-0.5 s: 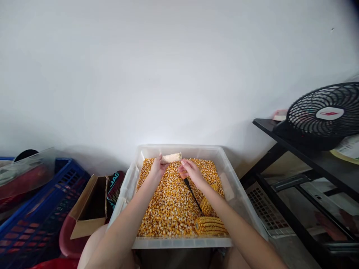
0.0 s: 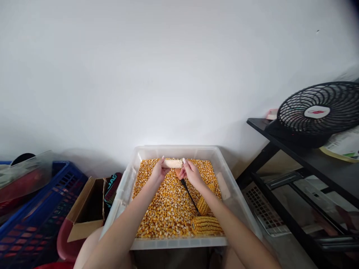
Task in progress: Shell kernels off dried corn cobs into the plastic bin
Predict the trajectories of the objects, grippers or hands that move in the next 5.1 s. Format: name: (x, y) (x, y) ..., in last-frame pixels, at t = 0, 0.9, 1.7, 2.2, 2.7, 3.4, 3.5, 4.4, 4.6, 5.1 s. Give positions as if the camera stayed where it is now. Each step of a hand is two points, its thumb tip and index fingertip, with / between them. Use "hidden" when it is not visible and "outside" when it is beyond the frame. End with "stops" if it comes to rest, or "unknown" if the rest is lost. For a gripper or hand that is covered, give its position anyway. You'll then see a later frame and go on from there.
pale shelled corn cob: (172, 164) (174, 170) (173, 173) (171, 171) (173, 173) (172, 173) (171, 171) (172, 173) (173, 170) (168, 175)
left hand: (165, 158)/(166, 159) (177, 179)/(179, 177) (176, 181)/(175, 180) (175, 179)/(176, 178) (177, 180)/(178, 178) (177, 180)/(179, 178) (175, 177)/(177, 176) (178, 178)/(179, 174) (175, 174)/(178, 174) (172, 174)/(176, 181)
right hand: (184, 161)/(182, 168) (184, 168)/(187, 171) (182, 171)/(187, 176) (190, 158)/(192, 170) (184, 167)/(188, 173) (189, 159)/(191, 170) (194, 156)/(194, 169) (188, 161)/(191, 172) (186, 162)/(190, 167) (181, 173)/(185, 174)

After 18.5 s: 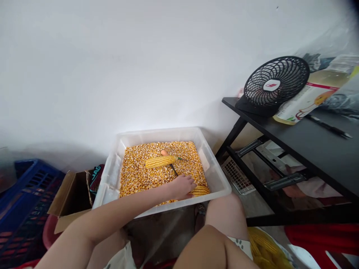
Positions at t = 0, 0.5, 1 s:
yellow corn ear: (194, 192) (193, 191) (166, 141)
left hand: (193, 197)/(192, 189) (196, 196)/(189, 191) (168, 148)/(167, 145)

